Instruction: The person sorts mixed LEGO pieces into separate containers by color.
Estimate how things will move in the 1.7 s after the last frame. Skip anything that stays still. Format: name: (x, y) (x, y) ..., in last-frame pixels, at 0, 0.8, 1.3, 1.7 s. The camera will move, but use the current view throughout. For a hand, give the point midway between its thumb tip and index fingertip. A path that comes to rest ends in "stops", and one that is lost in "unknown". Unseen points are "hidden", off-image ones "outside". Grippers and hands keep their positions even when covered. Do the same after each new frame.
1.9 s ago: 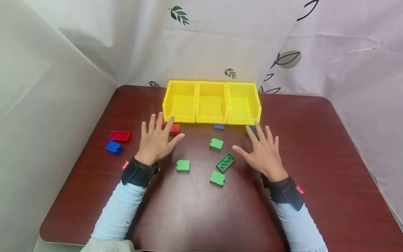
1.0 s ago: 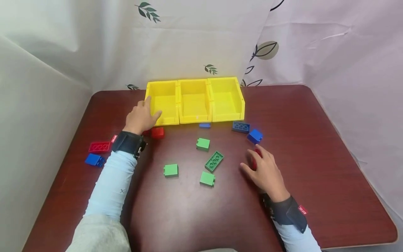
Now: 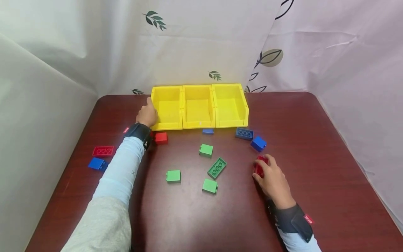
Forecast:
red rectangular LEGO brick: (261, 166) (260, 166) (254, 150) hidden
right hand: (257, 170) (257, 170) (250, 155) unknown

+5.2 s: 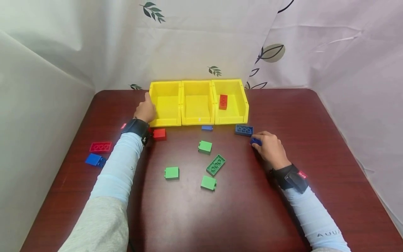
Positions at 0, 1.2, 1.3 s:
blue square LEGO brick: (256, 141) (234, 118) (228, 104)
right hand: (255, 140) (231, 116) (223, 105)

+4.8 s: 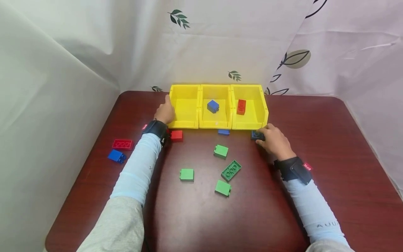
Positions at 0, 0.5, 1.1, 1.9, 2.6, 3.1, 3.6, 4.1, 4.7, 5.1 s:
dark blue rectangular LEGO brick: (258, 136) (258, 136) (259, 136) (239, 119) (210, 97) (210, 98) (212, 99) stops
right hand: (260, 137) (261, 138) (261, 138) (240, 121) (215, 98) (215, 100) (215, 98) (217, 120) (223, 136) (224, 137)

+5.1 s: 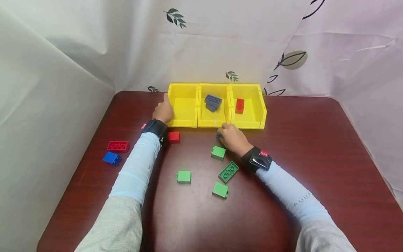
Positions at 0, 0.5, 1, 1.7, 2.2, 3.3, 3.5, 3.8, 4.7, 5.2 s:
small blue LEGO brick: (219, 135) (219, 136) (214, 127) (206, 112) (205, 115) (209, 114) stops
right hand: (221, 137) (219, 138) (213, 130) (208, 111) (206, 114) (212, 117) (221, 132) (230, 157) (231, 174) (223, 169)

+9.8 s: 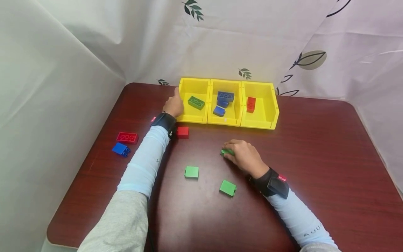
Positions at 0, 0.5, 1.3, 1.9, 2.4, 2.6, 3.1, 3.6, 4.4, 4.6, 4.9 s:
light green square LEGO brick: (227, 152) (226, 151) (198, 93) (191, 87) (192, 96) stops
right hand: (225, 153) (223, 151) (194, 95) (191, 91) (193, 95) (193, 95) (190, 98) (216, 162) (226, 194) stops

